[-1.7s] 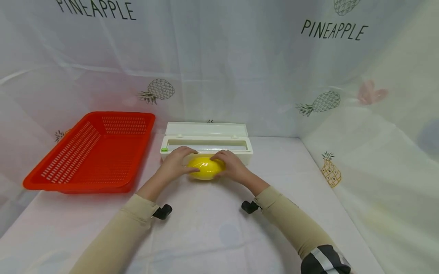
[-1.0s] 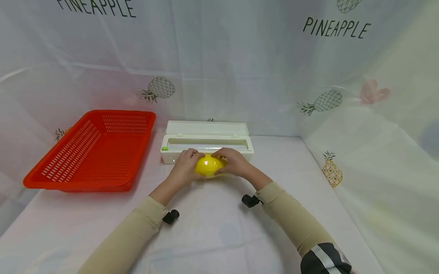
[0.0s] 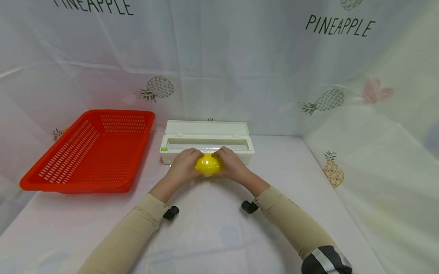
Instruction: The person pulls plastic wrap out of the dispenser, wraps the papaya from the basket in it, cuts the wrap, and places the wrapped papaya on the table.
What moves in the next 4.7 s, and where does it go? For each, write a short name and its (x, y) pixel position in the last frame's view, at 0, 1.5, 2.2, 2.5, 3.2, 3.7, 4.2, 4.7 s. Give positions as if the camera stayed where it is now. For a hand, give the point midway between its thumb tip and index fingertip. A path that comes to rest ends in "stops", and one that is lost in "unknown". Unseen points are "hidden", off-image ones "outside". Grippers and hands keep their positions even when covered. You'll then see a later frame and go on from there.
left hand: (203, 166) (203, 164) (200, 167) (199, 167) (179, 150) (169, 150) stops
right hand: (212, 167) (213, 167) (214, 168) (213, 168) (212, 168) (212, 167) (195, 152) (174, 151)

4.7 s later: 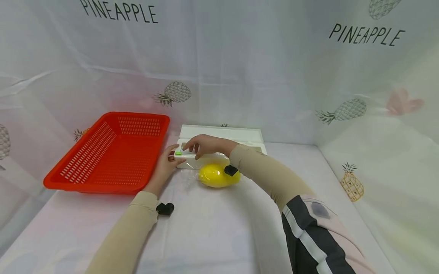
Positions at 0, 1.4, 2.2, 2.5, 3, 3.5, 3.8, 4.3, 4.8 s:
green slide cutter: (178, 153) (184, 153) (190, 153) (191, 152) (190, 153) (196, 154) stops

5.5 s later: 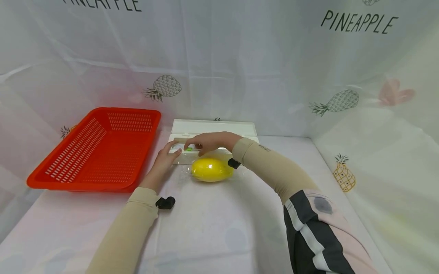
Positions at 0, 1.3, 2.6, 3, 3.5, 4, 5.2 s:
green slide cutter: (189, 148) (215, 150) (240, 149) (241, 150) (246, 150) (252, 151) (259, 151)
right hand: (191, 155) (214, 155) (241, 157) (244, 159) (247, 158) (254, 159) (257, 156)

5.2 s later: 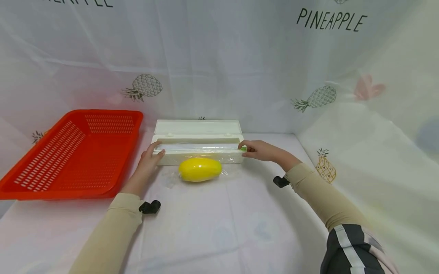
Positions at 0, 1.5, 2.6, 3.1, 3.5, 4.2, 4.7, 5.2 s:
yellow papaya: (200, 169) (200, 169) (200, 169) (200, 169) (200, 169) (201, 178) (200, 179) (202, 189)
clear plastic wrap sheet: (200, 164) (198, 164) (201, 169) (201, 169) (200, 170) (200, 174) (199, 177) (201, 186)
left hand: (160, 146) (157, 147) (198, 150) (191, 159) (189, 162) (190, 164) (193, 167) (198, 174)
right hand: (242, 154) (204, 152) (205, 154) (206, 154) (207, 156) (206, 165) (205, 174) (207, 180)

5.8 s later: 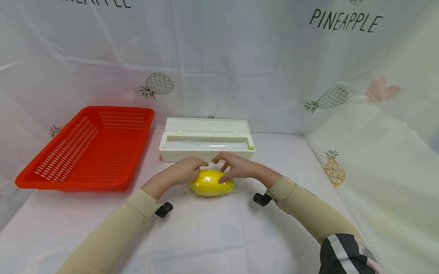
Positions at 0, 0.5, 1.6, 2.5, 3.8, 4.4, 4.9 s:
yellow papaya: (212, 183) (210, 179) (210, 173) (210, 176) (213, 188) stops
clear plastic wrap sheet: (211, 181) (210, 178) (210, 173) (210, 176) (212, 193) stops
left hand: (206, 171) (206, 176) (206, 166) (206, 173) (213, 184) (212, 188) (215, 185)
right hand: (216, 174) (214, 172) (213, 173) (212, 175) (220, 186) (220, 185) (225, 209)

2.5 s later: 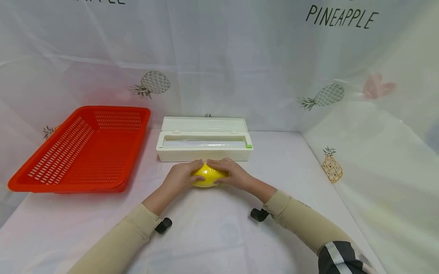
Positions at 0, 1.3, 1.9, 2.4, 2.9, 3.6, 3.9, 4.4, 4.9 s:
yellow papaya: (209, 175) (212, 187) stops
clear plastic wrap sheet: (209, 175) (211, 193) stops
left hand: (204, 172) (211, 183) (211, 188) (214, 184) (213, 181) (214, 180) (213, 180) (213, 180) (218, 180)
right hand: (210, 174) (219, 185) (218, 185) (224, 208) (217, 217) (220, 220) (223, 223) (221, 213) (222, 217)

